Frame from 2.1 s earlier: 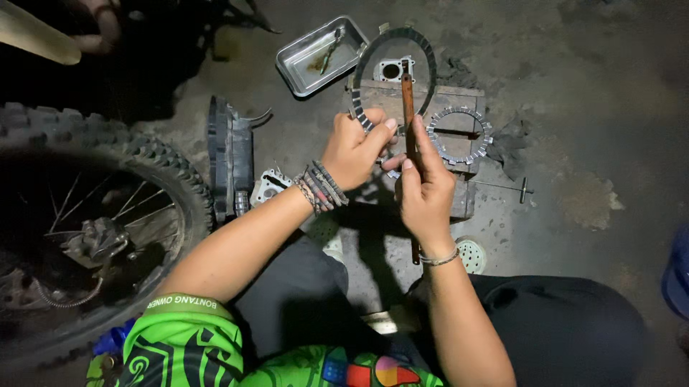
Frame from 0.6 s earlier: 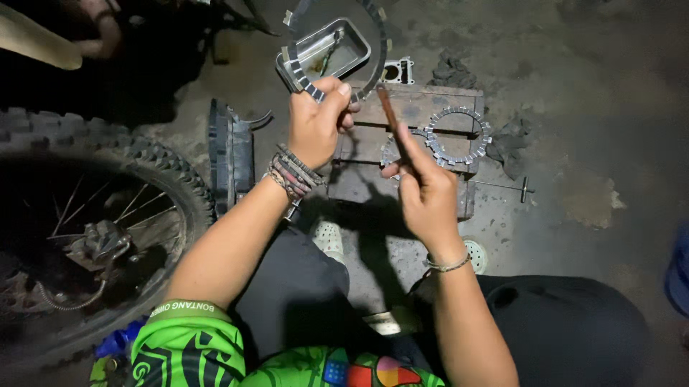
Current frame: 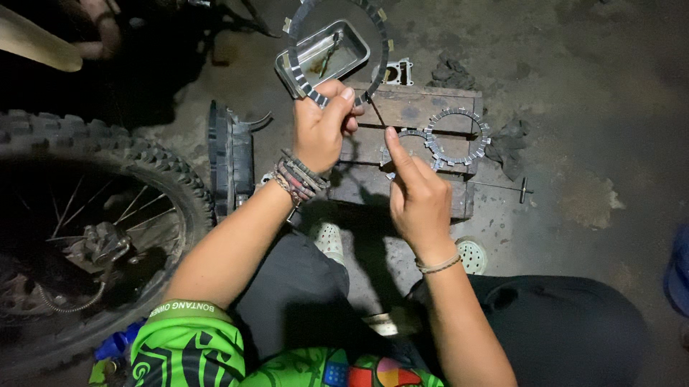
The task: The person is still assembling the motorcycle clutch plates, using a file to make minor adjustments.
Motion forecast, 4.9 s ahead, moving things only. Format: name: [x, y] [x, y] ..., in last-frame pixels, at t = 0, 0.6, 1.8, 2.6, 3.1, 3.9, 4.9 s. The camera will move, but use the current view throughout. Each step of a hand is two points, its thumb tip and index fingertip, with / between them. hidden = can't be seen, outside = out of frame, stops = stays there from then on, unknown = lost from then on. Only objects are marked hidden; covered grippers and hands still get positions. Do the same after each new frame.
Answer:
toothed clutch friction plate: [338, 49] [366, 68] [342, 56] [330, 49] [332, 52] [405, 102] [374, 171]
long rusty orange file blade: [403, 161] [407, 173] [404, 165] [407, 161] [404, 163] [448, 167] [439, 173]
left hand: [348, 90]/[356, 110] [374, 106]/[379, 125] [352, 94]/[358, 112] [345, 87]/[351, 107] [345, 88]/[351, 106] [413, 141]/[427, 144] [381, 145]/[391, 133]
right hand: [405, 172]/[388, 134] [409, 166]/[395, 132] [403, 174]/[393, 131] [409, 178]/[391, 133] [407, 177]/[389, 138] [442, 147]/[488, 116] [429, 156]/[447, 114]

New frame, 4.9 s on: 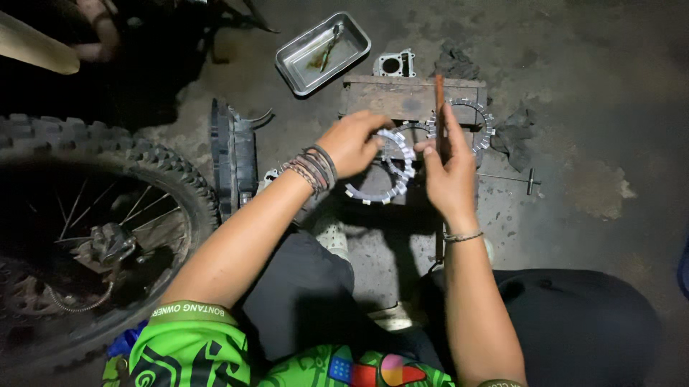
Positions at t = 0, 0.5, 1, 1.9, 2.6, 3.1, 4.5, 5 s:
toothed clutch friction plate: [375, 166] [365, 160] [371, 164] [372, 164] [372, 164] [391, 178] stops
long rusty orange file blade: [440, 167] [400, 182] [394, 192] [390, 193] [407, 207] [417, 209] [403, 211] [399, 212]
left hand: [381, 140]/[391, 127] [355, 137]/[352, 130] [364, 140]/[358, 139] [364, 141]/[361, 141] [364, 142]/[358, 145] [377, 158]/[371, 160] [372, 160]/[365, 167] [374, 163]/[368, 165]
right hand: [431, 149]/[448, 105] [396, 179]/[393, 138] [386, 190]/[381, 154] [383, 194]/[382, 156] [395, 178]/[394, 157] [410, 216]/[408, 177] [402, 222]/[392, 183] [402, 218]/[389, 182]

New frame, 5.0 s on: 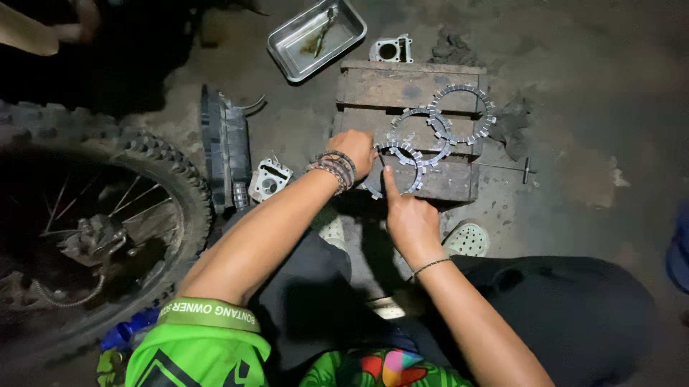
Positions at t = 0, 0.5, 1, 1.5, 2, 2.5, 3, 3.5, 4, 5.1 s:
long rusty orange file blade: [398, 201] [400, 203] [403, 202] [405, 204] [406, 203] [403, 201] [415, 195] [406, 199] stops

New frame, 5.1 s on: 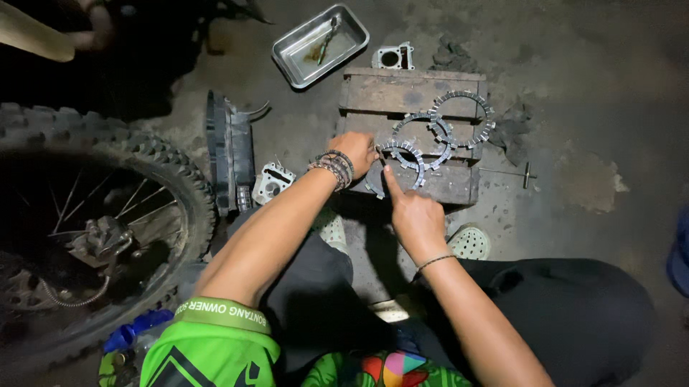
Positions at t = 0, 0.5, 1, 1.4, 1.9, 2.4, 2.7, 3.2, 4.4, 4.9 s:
long rusty orange file blade: [403, 201] [403, 201] [402, 201] [401, 200] [400, 201] [403, 202] [403, 201] [427, 196] [412, 199] [409, 199]
right hand: [407, 204]/[387, 172] [407, 204]/[389, 171] [405, 205]/[387, 171] [404, 204]/[388, 170] [402, 205]/[386, 172] [403, 204]/[386, 174] [404, 205]/[386, 173] [420, 205]/[412, 164] [405, 204]/[393, 168] [402, 203]/[393, 169]

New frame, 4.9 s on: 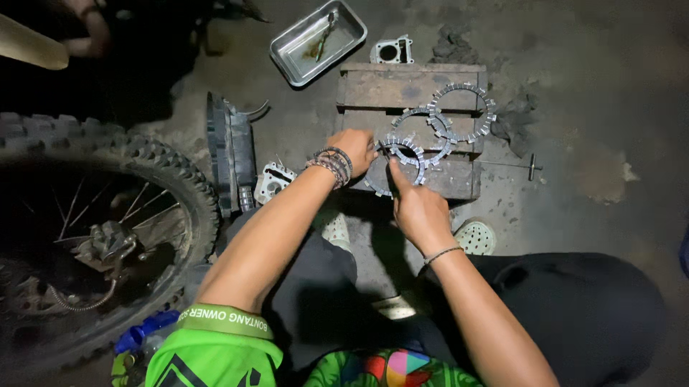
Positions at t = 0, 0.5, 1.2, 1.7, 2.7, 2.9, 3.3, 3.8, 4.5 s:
long rusty orange file blade: [408, 196] [423, 196] [405, 199] [402, 197] [405, 198] [404, 198] [410, 203] [407, 198] [408, 193]
right hand: [402, 200]/[392, 166] [414, 203]/[405, 166] [405, 207]/[390, 170] [401, 203]/[387, 169] [400, 213]/[392, 170] [404, 204]/[391, 167] [411, 211]/[395, 176] [401, 205]/[392, 167] [402, 200]/[390, 165]

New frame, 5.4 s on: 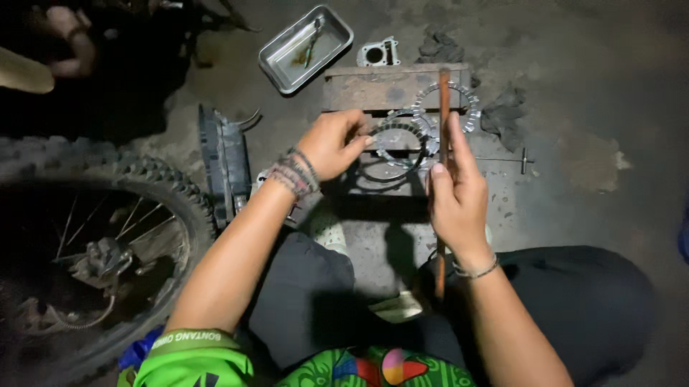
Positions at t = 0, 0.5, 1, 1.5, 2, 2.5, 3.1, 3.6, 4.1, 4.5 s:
toothed clutch friction plate: [390, 151] [369, 143] [371, 145] [375, 146] [374, 148] [378, 147] [374, 150] stops
long rusty orange file blade: [442, 183] [419, 197] [412, 184] [401, 187] [399, 189] [401, 189] [398, 188] [400, 189] [395, 190] [402, 189]
left hand: [366, 136]/[361, 137] [373, 137]/[365, 137] [348, 112]/[350, 117] [350, 114]/[353, 120] [351, 117]/[358, 122] [348, 115]/[357, 120] [351, 118]/[358, 123] [350, 114]/[355, 117] [351, 118]/[356, 123] [357, 115]/[361, 120]
right hand: [429, 174]/[439, 123] [427, 174]/[433, 124] [409, 190]/[401, 142] [398, 196]/[385, 146] [395, 199]/[380, 147] [399, 197]/[386, 147] [396, 198]/[383, 148] [398, 195]/[384, 147] [393, 201]/[379, 152] [400, 193]/[388, 147]

